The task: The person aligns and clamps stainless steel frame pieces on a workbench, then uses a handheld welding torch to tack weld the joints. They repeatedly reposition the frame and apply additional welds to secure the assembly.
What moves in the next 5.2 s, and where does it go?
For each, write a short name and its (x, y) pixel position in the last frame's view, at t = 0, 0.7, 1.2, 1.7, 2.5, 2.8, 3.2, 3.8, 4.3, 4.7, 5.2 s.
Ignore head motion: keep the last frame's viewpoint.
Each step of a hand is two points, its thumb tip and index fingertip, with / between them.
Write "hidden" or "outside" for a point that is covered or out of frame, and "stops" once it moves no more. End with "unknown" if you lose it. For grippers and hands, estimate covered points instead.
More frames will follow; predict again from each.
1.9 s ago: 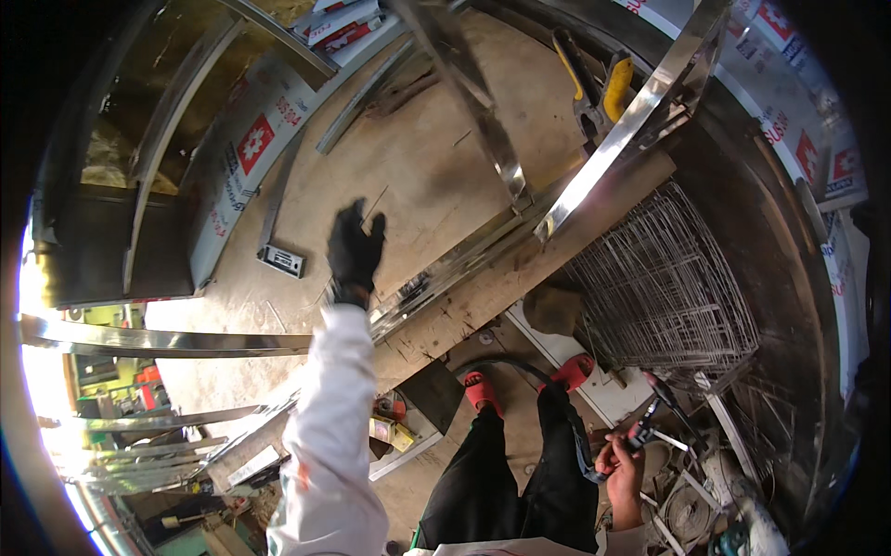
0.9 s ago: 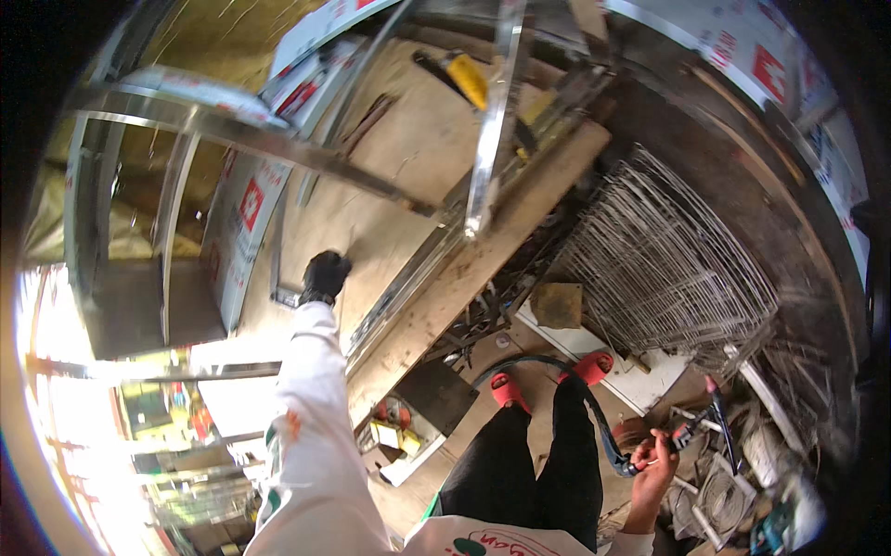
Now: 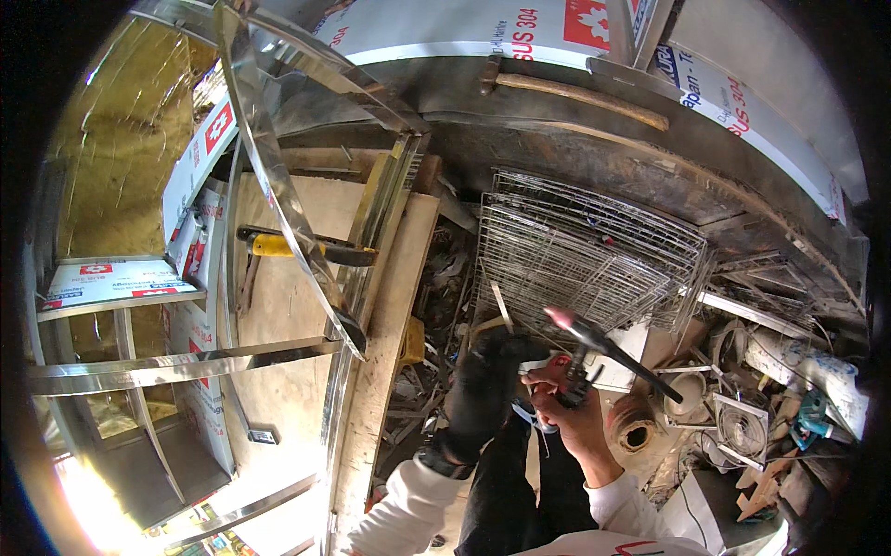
TIG welding torch: (578, 364) (659, 359) (652, 343) (650, 340) (632, 315) (627, 304) (621, 279) (419, 437) (278, 424) (300, 383) (293, 381)
thin metal filler rod: (503, 311) (630, 327) (618, 311) (616, 307) (593, 290) (585, 277) (564, 253) (382, 392) (298, 448) hidden hidden
stainless steel tube frame: (343, 354) (371, 260) (372, 256) (377, 258) (384, 246) (386, 245) (338, 363) stops
left hand: (511, 353)/(517, 334) (401, 198)/(364, 179) (403, 196)/(369, 188) (404, 194)/(377, 194) (380, 181)/(375, 189) (384, 190)/(380, 195) (397, 175)/(384, 167) (394, 470)/(392, 457) (318, 472)/(305, 458) (291, 411)/(285, 405) (264, 411)/(253, 398)
right hand: (540, 397)/(538, 381) (615, 375)/(614, 375) (607, 363)/(607, 363) (602, 358)/(604, 360) (586, 337)/(585, 337) (580, 326)/(579, 330) (558, 316)/(558, 312) (431, 460)/(440, 449) (309, 439)/(290, 406) (341, 422)/(319, 402) (373, 299)/(386, 285)

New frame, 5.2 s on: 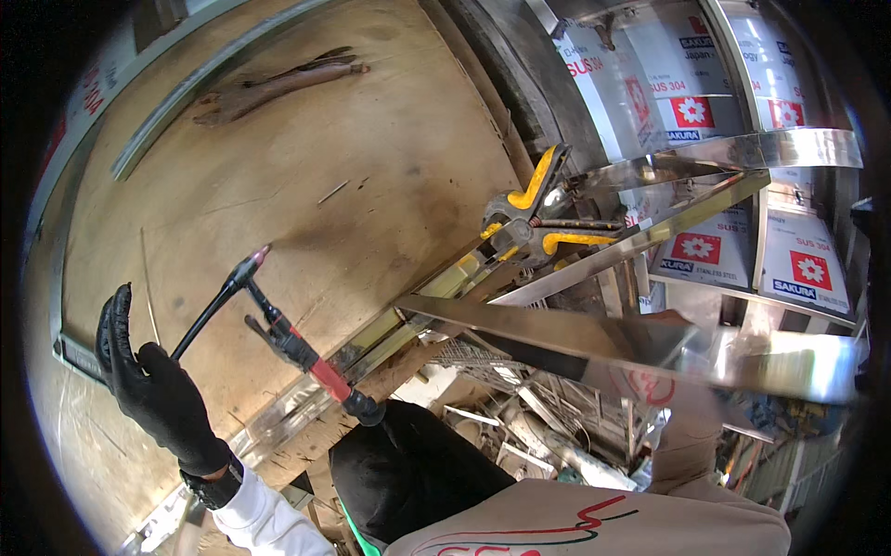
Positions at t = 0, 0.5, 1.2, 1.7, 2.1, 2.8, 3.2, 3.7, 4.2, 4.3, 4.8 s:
yellow and black spring clamp: (532, 222) (532, 222) (528, 218) (549, 201) (553, 198) (546, 211) (549, 205) (568, 147) (427, 111) (431, 103) (743, 206)
stainless steel tube frame: (397, 322) (397, 322) (428, 351) (429, 354) (423, 356) (419, 362) (418, 356) (416, 357) (421, 348) (411, 344) (415, 343)
left hand: (136, 336)/(121, 299) (233, 298)/(236, 264) (468, 282)/(468, 257) (464, 285)/(464, 259) (464, 287)/(466, 256) (483, 286)/(492, 231) (490, 282)/(498, 227) (496, 277)/(503, 222) (506, 272)/(516, 219) (508, 267)/(517, 214) (502, 266)/(504, 225)
right hand: (613, 346)/(599, 333) (613, 228)/(578, 149) (585, 201)/(549, 174) (597, 192)/(569, 164) (613, 190)/(567, 156) (595, 203)/(569, 182) (592, 189)/(581, 175) (645, 154)/(582, 83) (490, 173)/(485, 74) (495, 167)/(500, 71) (764, 355)/(793, 222)

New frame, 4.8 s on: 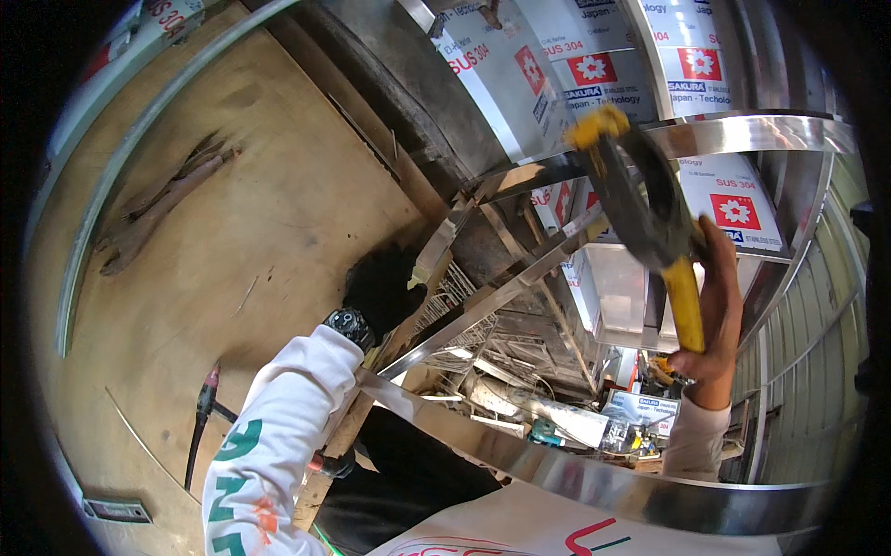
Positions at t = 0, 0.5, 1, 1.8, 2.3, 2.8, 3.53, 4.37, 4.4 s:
yellow and black spring clamp: (651, 222) (688, 339) (530, 380) (510, 372) (547, 247) (529, 215) (520, 212) (520, 221) (521, 222)
stainless steel tube frame: (369, 378) (373, 333) (321, 351) (327, 361) (359, 374) (364, 373) (358, 369) (349, 374) (352, 374)
left hand: (426, 292)/(419, 251) (424, 269)/(409, 245) (360, 269)/(365, 254) (378, 222)/(378, 218) (416, 252)/(406, 240) (424, 260)/(420, 241) (422, 252)/(413, 230) (415, 250)/(402, 235) (414, 247)/(401, 234)
right hand: (671, 371)/(711, 225) (677, 418)/(690, 335) (564, 414)/(507, 398) (518, 419)/(535, 364) (562, 253)/(557, 227) (564, 226)/(549, 202) (547, 218)/(539, 204) (545, 238)/(541, 226) (545, 236)/(541, 226)

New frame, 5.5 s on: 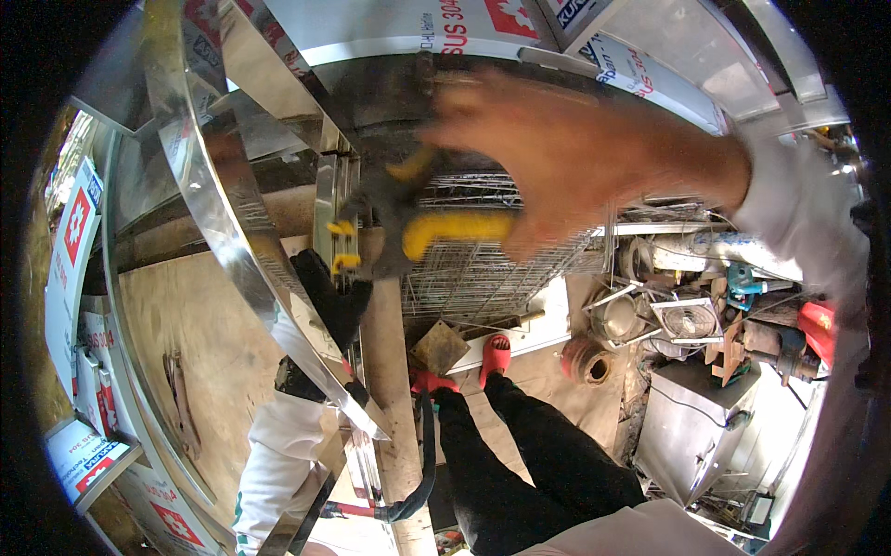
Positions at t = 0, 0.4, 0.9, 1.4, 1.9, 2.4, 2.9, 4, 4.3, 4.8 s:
yellow and black spring clamp: (411, 211) (457, 297) (445, 238) (395, 213) (405, 211) (403, 210) (412, 211) stops
left hand: (365, 282)/(338, 263) (369, 277)/(331, 270) (370, 283)/(322, 271) (366, 287)/(318, 268) (375, 279)/(331, 273) (351, 266)/(324, 257) (354, 260)/(319, 276) (351, 269)/(335, 279) (355, 270)/(333, 285) (349, 269)/(325, 280)
right hand: (524, 241)/(457, 162) (503, 362)/(477, 314) (493, 293)/(498, 279) (460, 254)/(468, 239) (467, 253)/(472, 238) (455, 204)/(445, 217) (534, 281)/(521, 289) (499, 340)/(503, 335) (517, 323)/(521, 315) (500, 330)/(504, 321)

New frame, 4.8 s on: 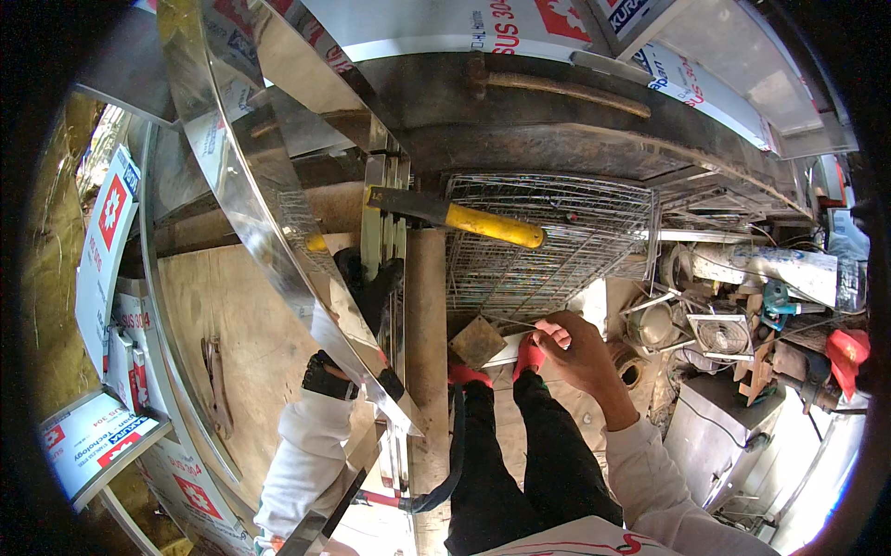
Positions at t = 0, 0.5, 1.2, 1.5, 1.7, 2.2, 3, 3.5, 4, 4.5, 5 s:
TIG welding torch: (372, 498) (372, 498) (372, 498) (372, 498) (372, 498) (372, 498) (346, 514) outside (364, 529) outside outside
thin metal filler rod: (512, 321) (524, 338) (538, 359) hidden hidden hidden hidden hidden hidden hidden hidden
stainless steel tube frame: (394, 434) (396, 431) (396, 433) (394, 428) (394, 427) (389, 434) outside stops
left hand: (396, 265)/(372, 275) (358, 240)/(351, 231) (366, 381)/(368, 368) (369, 388)/(369, 373) (360, 391)/(359, 370) (356, 391)/(350, 367) (311, 476)/(311, 466) (475, 520)/(473, 509) (430, 508)/(419, 503) (346, 461)/(335, 464) (350, 496)/(340, 489)
right hand: (542, 335)/(546, 325) (562, 350)/(568, 339) (573, 361)/(575, 354) (571, 368)/(576, 359) (572, 371)/(576, 364) (569, 372)/(574, 366) (601, 378)/(604, 368) (368, 480)/(356, 449) (365, 443)/(375, 422) (498, 409)/(517, 405) (475, 433)/(496, 427)

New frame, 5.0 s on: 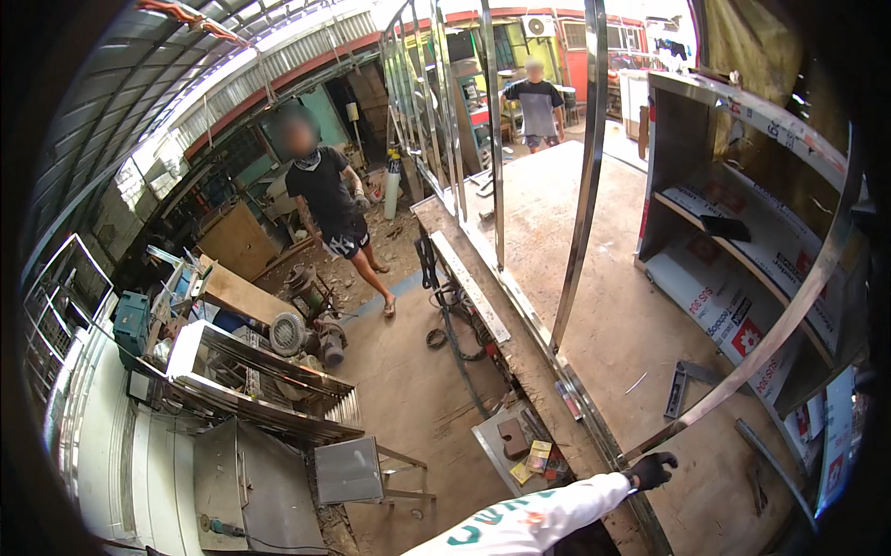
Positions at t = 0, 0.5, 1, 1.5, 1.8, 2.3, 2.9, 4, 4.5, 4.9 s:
TIG welding torch: (679, 538) (672, 547) outside outside outside outside outside outside hidden outside
left hand: (669, 477)/(673, 470) (600, 499)/(610, 493) (613, 526)/(619, 521) (602, 537)/(615, 526) (583, 517)/(592, 507) outside outside outside outside outside
right hand: outside (633, 545)/(631, 539) (608, 546)/(610, 537) (607, 555)/(601, 555) outside outside outside outside unknown

